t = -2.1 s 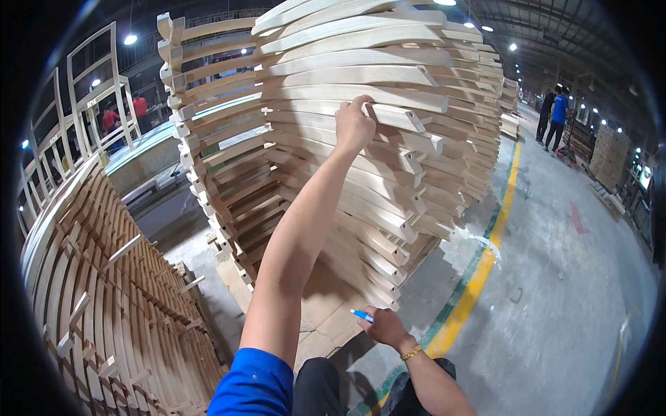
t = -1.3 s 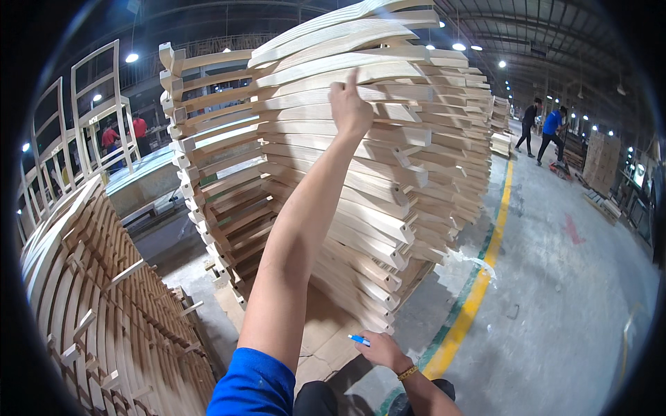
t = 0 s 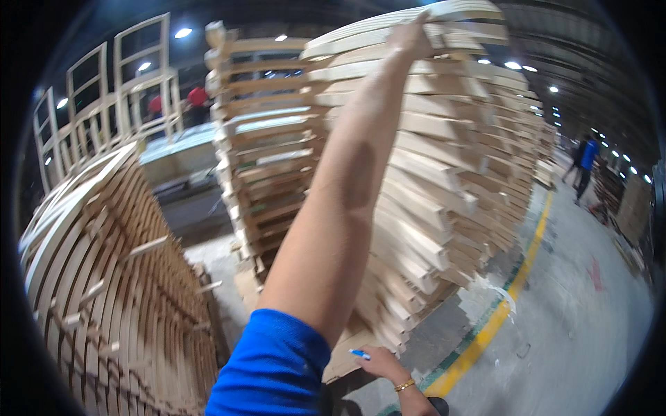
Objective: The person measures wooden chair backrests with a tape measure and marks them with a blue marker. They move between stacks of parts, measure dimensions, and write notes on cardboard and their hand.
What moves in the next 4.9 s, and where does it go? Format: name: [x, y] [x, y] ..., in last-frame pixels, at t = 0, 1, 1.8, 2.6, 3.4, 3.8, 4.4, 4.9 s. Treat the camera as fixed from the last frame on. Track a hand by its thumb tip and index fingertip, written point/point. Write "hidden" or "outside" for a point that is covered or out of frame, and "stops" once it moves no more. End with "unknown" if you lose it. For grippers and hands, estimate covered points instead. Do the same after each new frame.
blue and white marker pen: [361, 355] [358, 388] [348, 388] [345, 390] [341, 392] stops
left hand: [445, 44]/[423, 5] [273, 312]/[266, 303] [280, 293]/[267, 281] [273, 294]/[259, 274] [260, 296]/[259, 273] [261, 297]/[259, 274] [269, 296]/[257, 275] [271, 280]/[263, 264]
right hand: [358, 360]/[359, 350] [358, 392]/[355, 382] [348, 391]/[348, 383] [346, 394]/[346, 386] stops

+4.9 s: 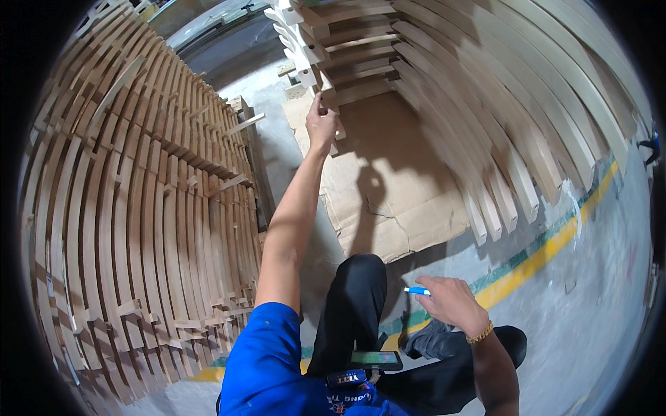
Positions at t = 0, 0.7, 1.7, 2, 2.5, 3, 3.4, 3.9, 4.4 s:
blue and white marker pen: [418, 291] [419, 286] [414, 277] [412, 275] [409, 276] [416, 271] [421, 268] stops
left hand: [332, 111]/[321, 91] [333, 83]/[314, 63] [290, 41]/[280, 20] [307, 15]/outside [274, 1]/outside outside outside unknown
right hand: [422, 295]/[423, 283] [422, 291]/[422, 278] [415, 283]/[415, 272] stops

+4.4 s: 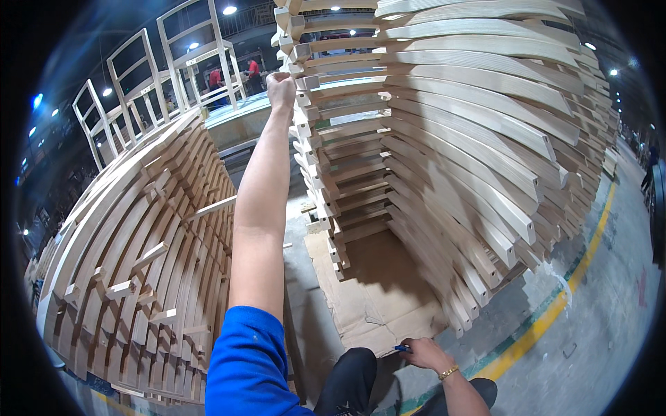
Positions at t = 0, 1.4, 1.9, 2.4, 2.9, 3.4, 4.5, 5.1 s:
blue and white marker pen: [403, 348] [415, 344] [466, 308] [547, 224] hidden hidden hidden hidden
left hand: [288, 77]/[283, 69] [255, 10]/[250, 13] outside/[247, 5] [338, 101]/[337, 119] [127, 55]/[196, 36] outside unknown
right hand: [402, 354]/[404, 345] [413, 350]/[413, 343] [464, 405]/[467, 400] [526, 204]/[511, 222] unknown

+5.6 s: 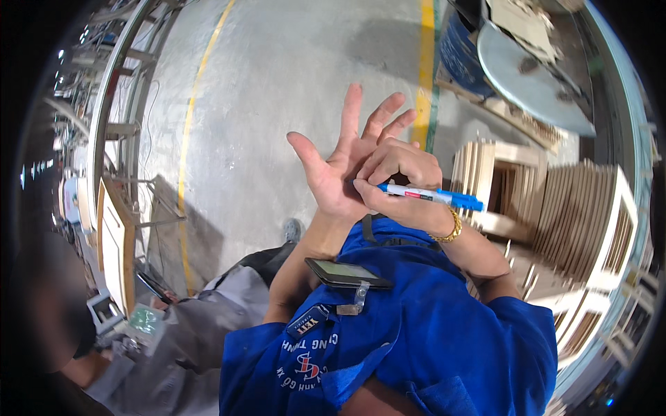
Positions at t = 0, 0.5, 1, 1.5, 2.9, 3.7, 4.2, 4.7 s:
blue and white marker pen: [425, 194] outside outside outside hidden hidden hidden hidden
left hand: [282, 135]/[360, 82] [293, 2]/outside outside outside unknown
right hand: [360, 180]/[379, 182] [359, 3]/outside outside outside unknown

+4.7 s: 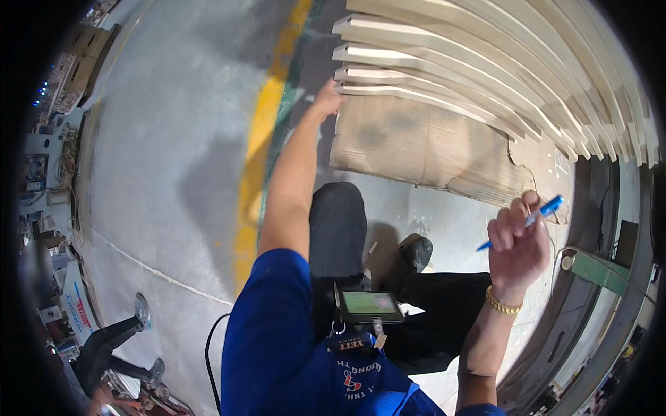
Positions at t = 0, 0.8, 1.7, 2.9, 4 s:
blue and white marker pen: [522, 223] [524, 185] [496, 153] [478, 134] [459, 126]
left hand: [349, 97]/[339, 79] [355, 73]/[340, 61] [357, 34]/[350, 29] outside unknown
right hand: [545, 216]/[528, 191] [533, 171]/[522, 153] [485, 141]/[480, 132] [462, 137]/[461, 127] [444, 132]/[445, 122]

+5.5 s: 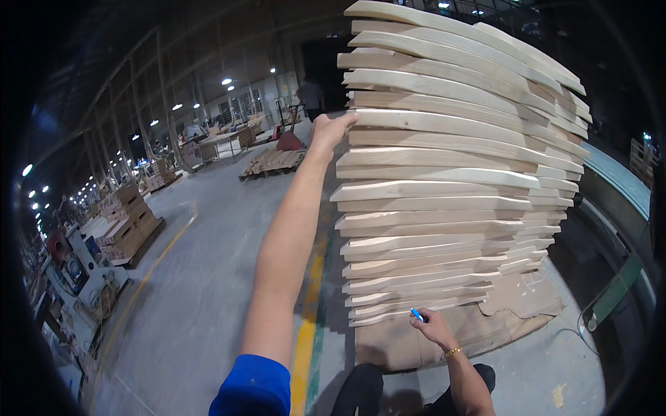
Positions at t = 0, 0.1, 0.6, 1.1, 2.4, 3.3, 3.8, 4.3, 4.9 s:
blue and white marker pen: [417, 315] [418, 314] [421, 314] [421, 312] [514, 330] outside [573, 400] [576, 275] [573, 298]
left hand: [355, 113]/[336, 116] [355, 112]/[330, 96] [356, 68]/[353, 92] [363, 63]/[340, 61] [458, 271]/[469, 251] [538, 290]/[536, 282] [525, 271]/[525, 265] [528, 264]/[529, 252] [535, 257]/[535, 244]
right hand: [410, 320]/[412, 316] [411, 319]/[412, 314] [414, 318]/[416, 315] [413, 317]/[415, 313] [507, 335]/[509, 320] outside [569, 394]/[564, 399] [577, 277]/[577, 279] [575, 300]/[574, 302]

